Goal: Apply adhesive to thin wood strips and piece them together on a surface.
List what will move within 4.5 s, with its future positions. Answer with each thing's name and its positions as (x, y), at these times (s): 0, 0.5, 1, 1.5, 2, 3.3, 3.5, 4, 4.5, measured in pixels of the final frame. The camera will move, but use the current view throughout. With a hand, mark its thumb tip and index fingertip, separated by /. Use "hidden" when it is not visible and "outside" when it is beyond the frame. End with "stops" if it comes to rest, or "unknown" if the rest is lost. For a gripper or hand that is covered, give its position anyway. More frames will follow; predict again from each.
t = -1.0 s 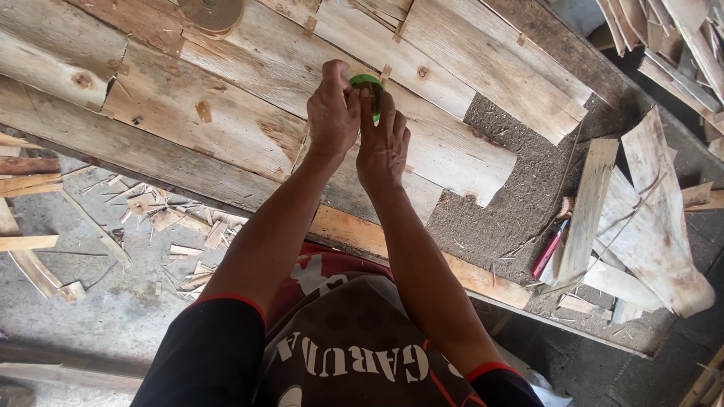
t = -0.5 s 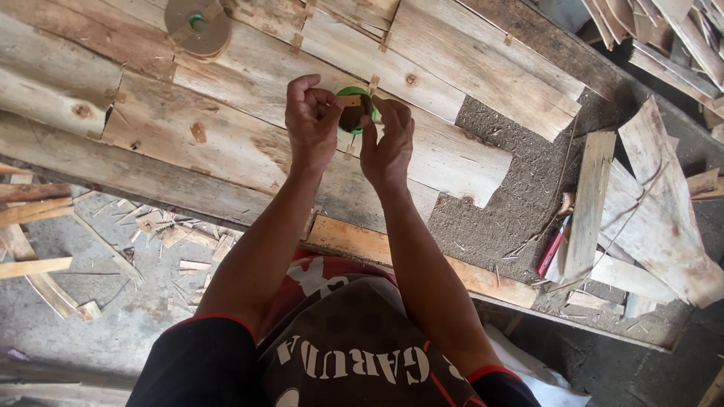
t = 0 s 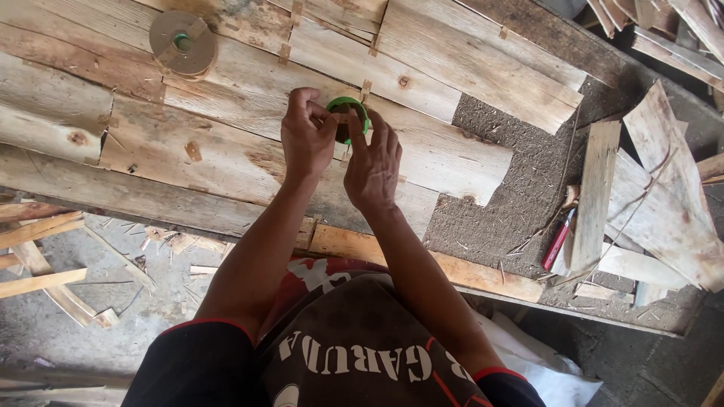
small strip of brown gummed tape: (340, 118) (339, 120) (341, 108) (370, 96) (418, 65) (401, 24) stops
left hand: (334, 114)/(318, 94) (332, 112)/(313, 87) (331, 104)/(313, 84) (370, 84)/(355, 60) (374, 53)/(376, 29) (391, 67)/(401, 40) stops
right hand: (363, 148)/(355, 110) (357, 153)/(357, 113) (364, 135)/(370, 108) (383, 92)/(378, 96) (426, 62)/(421, 66) (406, 21)/(404, 24) (406, 18)/(403, 22) (406, 18)/(404, 19) (400, 20)/(413, 19)

